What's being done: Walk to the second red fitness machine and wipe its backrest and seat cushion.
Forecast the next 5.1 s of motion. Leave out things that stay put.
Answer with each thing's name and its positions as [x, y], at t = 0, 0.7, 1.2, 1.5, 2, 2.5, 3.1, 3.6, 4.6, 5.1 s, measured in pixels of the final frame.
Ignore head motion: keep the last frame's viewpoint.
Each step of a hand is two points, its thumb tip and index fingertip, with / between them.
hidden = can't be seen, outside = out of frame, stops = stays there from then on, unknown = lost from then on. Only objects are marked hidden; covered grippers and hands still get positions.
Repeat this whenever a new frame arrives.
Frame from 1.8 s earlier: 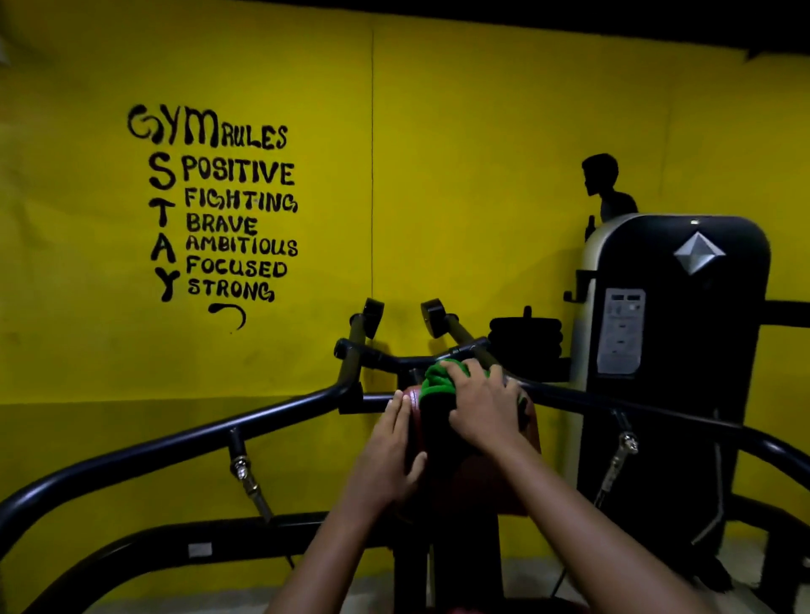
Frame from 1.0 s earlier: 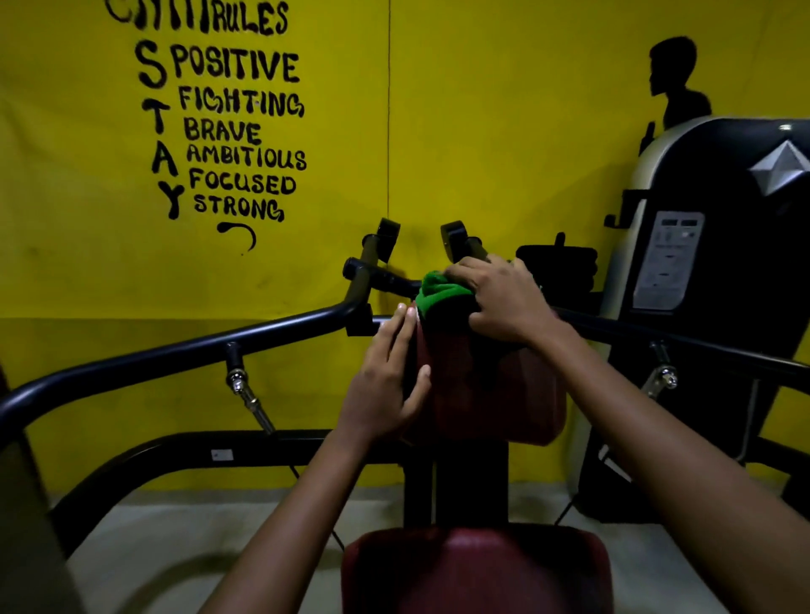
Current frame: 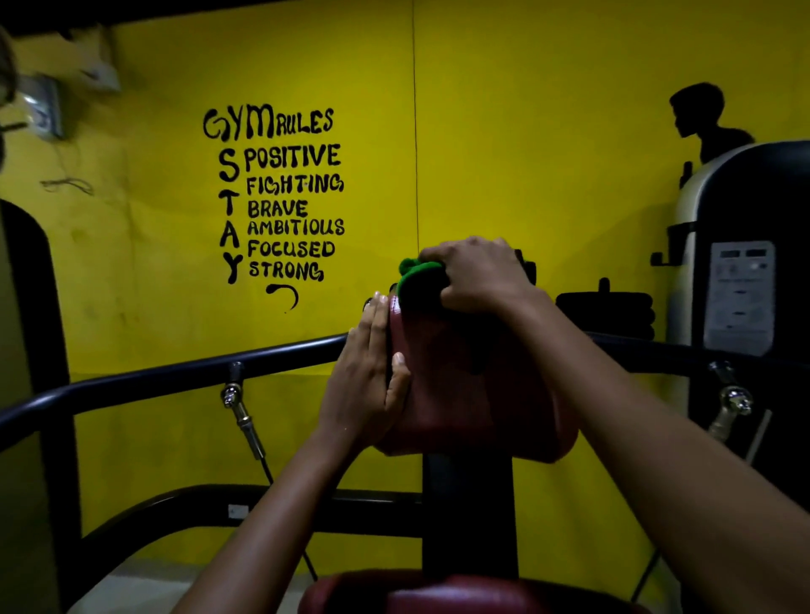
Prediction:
green and black cleaning cloth: [428, 280] [477, 294] [496, 301] [486, 330] [439, 334] [429, 383] [549, 304] [555, 297] [417, 277] [385, 297]
left hand: [402, 350]/[384, 295] [412, 336]/[402, 284] [412, 346]/[399, 294] [401, 345]/[392, 293] [370, 371]/[380, 298] [377, 369]/[375, 302] [458, 356]/[446, 303] [457, 351]/[443, 297] [425, 373]/[387, 312] [398, 421]/[374, 365]
right hand: [444, 280]/[412, 245] [496, 305]/[465, 264] [462, 329]/[483, 269] [473, 365]/[470, 302] [431, 363]/[409, 313] [429, 399]/[397, 369] [539, 324]/[568, 274] [545, 305]/[564, 260] [415, 285]/[399, 263] [375, 316]/[348, 292]

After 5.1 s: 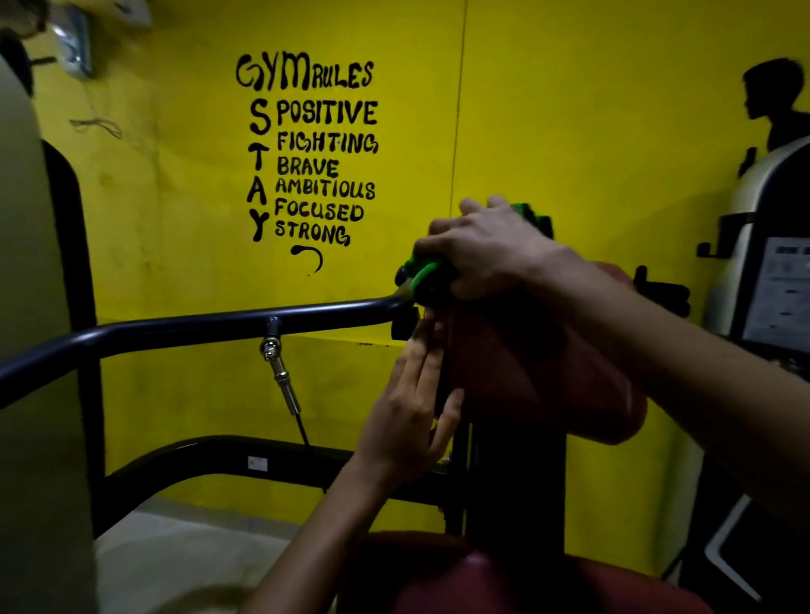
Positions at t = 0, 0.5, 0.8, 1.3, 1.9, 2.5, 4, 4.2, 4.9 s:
green and black cleaning cloth: [449, 260] [437, 273] [431, 295] [430, 322] [434, 324] [441, 354] [512, 568] [466, 562] [427, 562]
left hand: [458, 389]/[434, 330] [438, 438]/[422, 376] [437, 508]/[419, 438] [445, 553]/[427, 501] [437, 565]/[425, 529] [433, 573]/[418, 524] [423, 600]/[390, 517] [409, 602]/[385, 518] [367, 589]/[358, 519]
right hand: [438, 278]/[408, 251] [423, 288]/[392, 267] [406, 313]/[388, 295] [389, 349]/[381, 338] [425, 375]/[402, 341] [428, 395]/[401, 361] [517, 597]/[442, 525] [478, 586]/[409, 516] [430, 577]/[380, 503]

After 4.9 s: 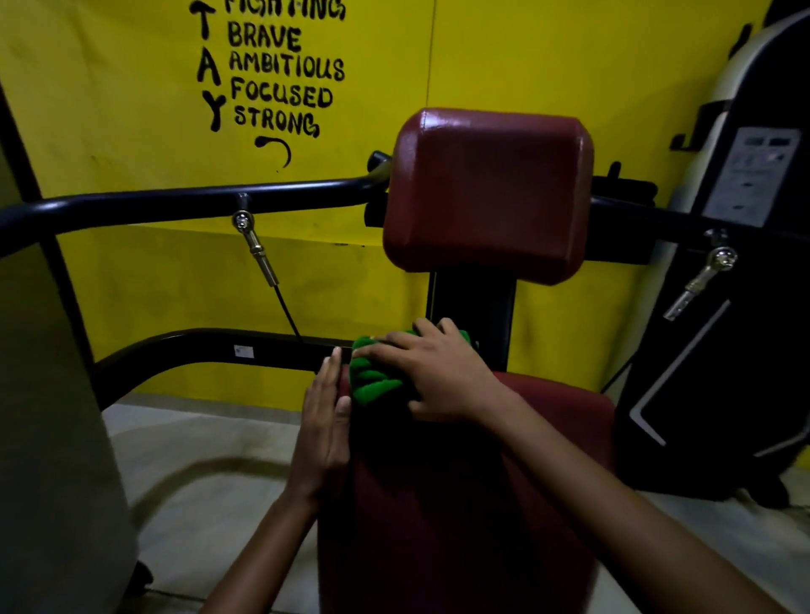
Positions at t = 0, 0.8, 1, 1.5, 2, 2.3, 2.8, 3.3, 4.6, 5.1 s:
green and black cleaning cloth: [392, 375] [560, 492] [561, 420] [533, 429] [477, 416] [455, 454] [406, 431] [393, 467] [499, 516] [539, 572]
left hand: [343, 389]/[335, 350] [372, 389]/[376, 349] [372, 387]/[377, 352] [367, 383]/[377, 354] [367, 384]/[377, 355] [356, 383]/[373, 354] [342, 377]/[363, 350] [351, 389]/[360, 348] [385, 453]/[390, 402] [388, 456]/[394, 406]
right hand: [395, 385]/[352, 332] [526, 518]/[520, 465] [551, 447]/[557, 373] [519, 466]/[520, 391] [472, 460]/[461, 378] [438, 469]/[414, 418] [385, 455]/[359, 418] [379, 496]/[345, 476] [473, 542]/[459, 496] [522, 604]/[491, 571]

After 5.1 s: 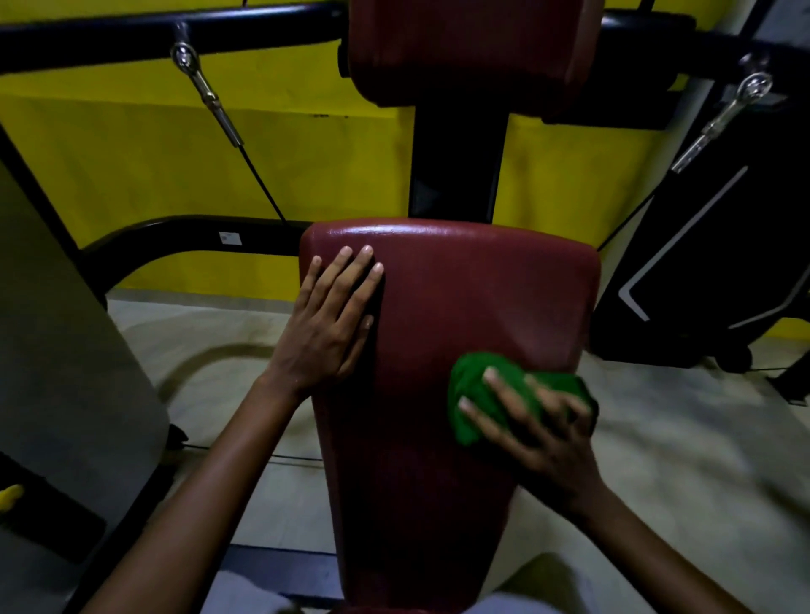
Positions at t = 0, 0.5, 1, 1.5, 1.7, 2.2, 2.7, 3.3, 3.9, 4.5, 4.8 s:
green and black cleaning cloth: [509, 400] [511, 441] [514, 419] [508, 462] [530, 410] [473, 419] [413, 471] [392, 465] [391, 476] [392, 518] [407, 519]
left hand: [368, 308]/[372, 261] [371, 309]/[374, 262] [372, 307]/[373, 260] [372, 312]/[374, 263] [373, 311]/[373, 262] [368, 310]/[372, 265] [357, 350]/[367, 306] [357, 351]/[365, 309] [358, 371]/[362, 329] [342, 416]/[362, 383] [342, 441]/[369, 412]
right hand: [492, 426]/[465, 401] [503, 451]/[466, 439] [506, 429]/[470, 416] [491, 476]/[457, 463] [518, 426]/[485, 402] [448, 445]/[429, 415] [398, 491]/[364, 470] [372, 484]/[341, 464] [372, 496]/[343, 479] [379, 546]/[355, 531] [392, 545]/[370, 531]

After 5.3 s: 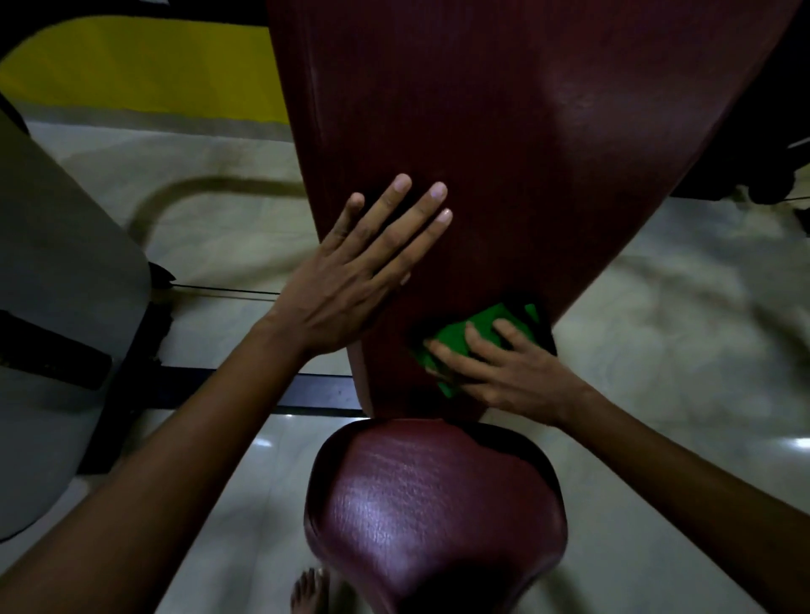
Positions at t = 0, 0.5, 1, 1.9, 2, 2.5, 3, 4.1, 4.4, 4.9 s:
green and black cleaning cloth: [481, 341] [519, 350] [509, 373] [427, 369] [417, 364] [550, 282] outside [806, 50] [787, 77] [744, 137]
left hand: [400, 253]/[436, 202] [415, 258]/[451, 213] [414, 259]/[452, 215] [396, 261]/[432, 219] [395, 259]/[431, 217] [522, 141]/[578, 52] [597, 16]/outside outside outside outside
right hand: [469, 364]/[439, 353] [508, 376]/[486, 366] [496, 406]/[496, 396] [409, 416]/[399, 412] [411, 420]/[401, 414] [517, 287]/[492, 262] outside outside [802, 10]/[800, 43] [745, 106]/[758, 120]

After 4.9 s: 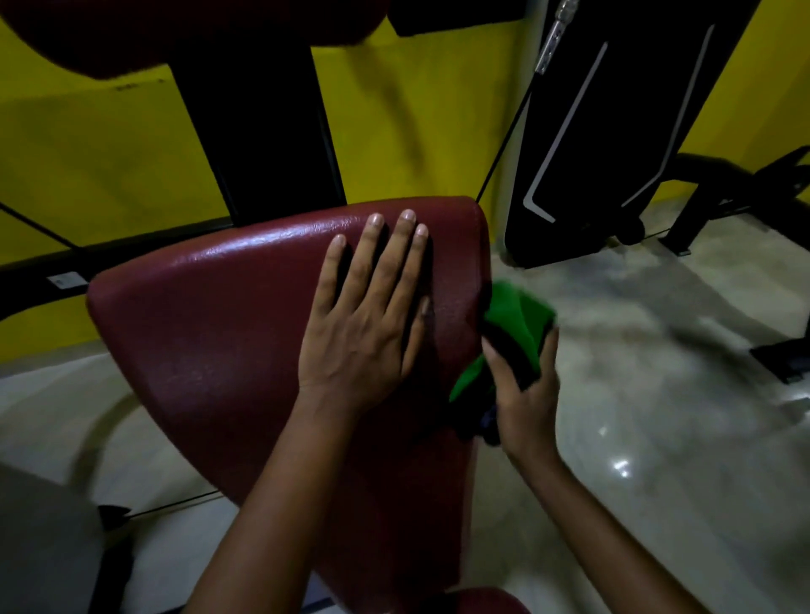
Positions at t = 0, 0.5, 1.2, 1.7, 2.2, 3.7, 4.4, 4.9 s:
green and black cleaning cloth: [506, 351] [501, 394] [494, 442] [503, 416] [499, 427] [488, 481] [481, 524] [479, 536]
left hand: [417, 294]/[408, 226] [415, 303]/[403, 237] [416, 309]/[405, 243] [417, 344]/[401, 285] [431, 412]/[423, 364] [425, 505]/[421, 474] [431, 528]/[422, 501] [430, 534]/[424, 512]
right hand: [486, 353]/[519, 321] [486, 375]/[513, 356] [488, 394]/[498, 385] [491, 383]/[505, 372] [494, 392]/[506, 379] [481, 472]/[489, 452] [478, 508]/[474, 497] [475, 511]/[466, 515]

